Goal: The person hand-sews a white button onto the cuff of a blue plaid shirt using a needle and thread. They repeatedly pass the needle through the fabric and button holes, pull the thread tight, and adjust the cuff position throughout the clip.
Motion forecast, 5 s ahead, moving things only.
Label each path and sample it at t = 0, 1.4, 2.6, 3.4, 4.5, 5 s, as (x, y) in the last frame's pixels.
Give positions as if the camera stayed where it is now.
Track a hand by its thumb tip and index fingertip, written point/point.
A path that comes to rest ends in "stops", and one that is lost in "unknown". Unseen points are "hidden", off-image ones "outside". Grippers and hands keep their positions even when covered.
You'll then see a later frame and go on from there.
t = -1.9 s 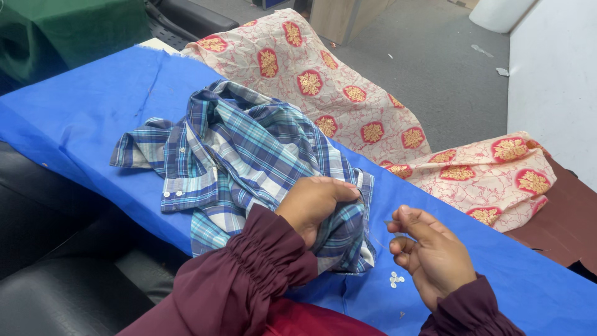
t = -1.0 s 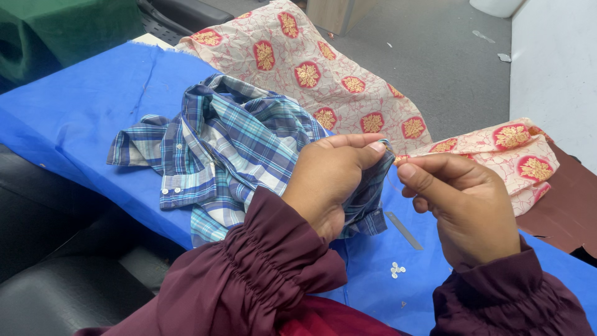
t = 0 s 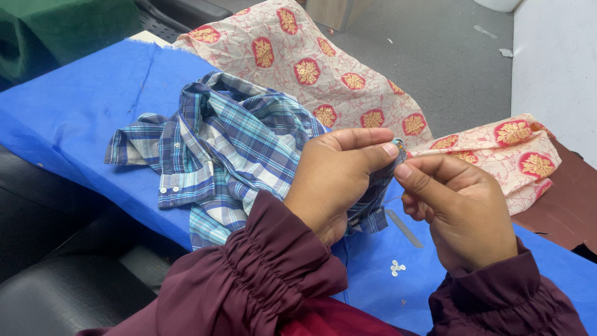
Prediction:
needle with orange thread: (401, 157) (413, 169) (470, 152) (422, 144) (586, 121) (534, 136)
left hand: (393, 150)/(394, 137) (400, 163)/(402, 156) (393, 157)/(390, 143) (394, 131)/(394, 117) (387, 141)/(384, 126) (397, 156)/(396, 147)
right hand: (405, 172)/(402, 174) (412, 176)/(422, 169) (492, 140)/(487, 137) (425, 161)/(435, 146) (591, 123)/(579, 126) (532, 144)/(522, 141)

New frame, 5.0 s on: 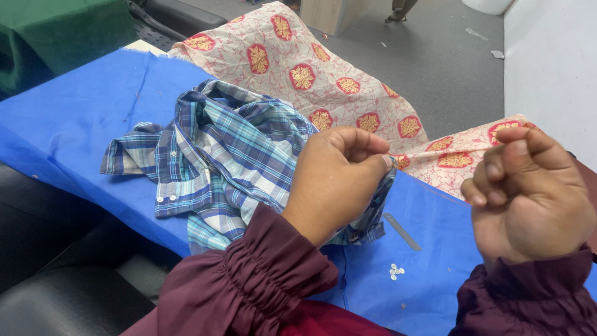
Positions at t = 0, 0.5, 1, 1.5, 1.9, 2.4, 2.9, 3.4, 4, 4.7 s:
needle with orange thread: (522, 135) (532, 137) (525, 141) (491, 150) (391, 186) (385, 191) (382, 198) (380, 203) stops
left hand: (388, 160)/(387, 150) (379, 183)/(386, 177) (386, 212)/(380, 206) (363, 217)/(347, 219) (362, 184)/(369, 190) (378, 187)/(379, 196) (375, 190)/(376, 194) (372, 192)/(370, 197) (375, 193)/(374, 200) (375, 195)/(375, 202)
right hand: (521, 143)/(511, 141) (518, 146)/(509, 145) (516, 150)/(504, 148) (495, 159)/(483, 153) (399, 195)/(396, 182) (388, 202)/(385, 198) (386, 209)/(383, 204) (387, 217)/(381, 204) (385, 219)/(378, 213) (385, 217)/(380, 216)

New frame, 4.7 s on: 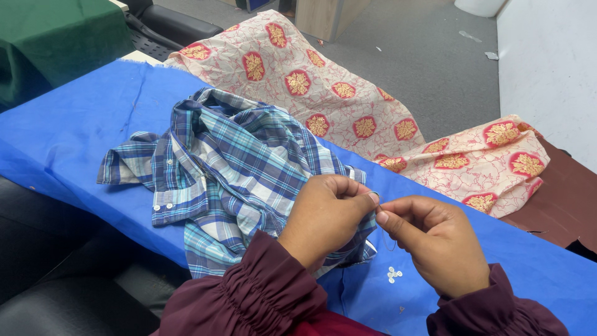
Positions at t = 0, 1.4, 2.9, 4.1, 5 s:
needle with orange thread: (379, 207) (393, 200) (386, 205) (458, 145) (401, 157)
left hand: (372, 198)/(373, 205) (375, 193)/(386, 200) (370, 194)/(377, 201) (366, 149)/(373, 155) (379, 153)/(387, 158)
right hand: (383, 220)/(378, 218) (400, 208)/(395, 210) (390, 220)/(388, 195) (466, 140)/(473, 133) (406, 164)/(408, 154)

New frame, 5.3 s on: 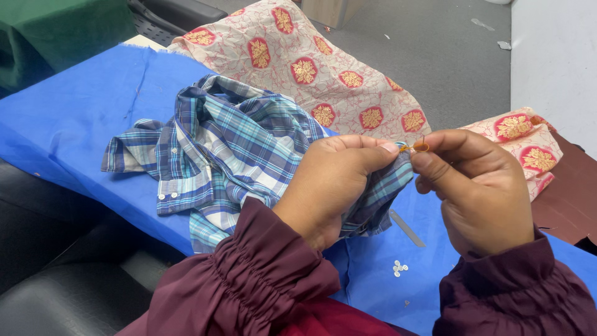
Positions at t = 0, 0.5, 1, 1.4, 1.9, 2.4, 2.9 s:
needle with orange thread: (416, 149) (456, 142) (592, 126) (568, 119) (547, 131) (563, 136) (551, 138)
left hand: (390, 151)/(398, 155) (392, 154)/(399, 160) (387, 147)/(388, 154) (388, 175)/(383, 179) (422, 213)/(425, 205) (414, 230)/(409, 219) (400, 216)/(391, 208)
right hand: (422, 157)/(423, 144) (480, 139)/(469, 127) (593, 128)/(582, 134) (563, 124)/(544, 128) (543, 136)/(530, 134) (559, 136)/(547, 142) (546, 141)/(532, 143)

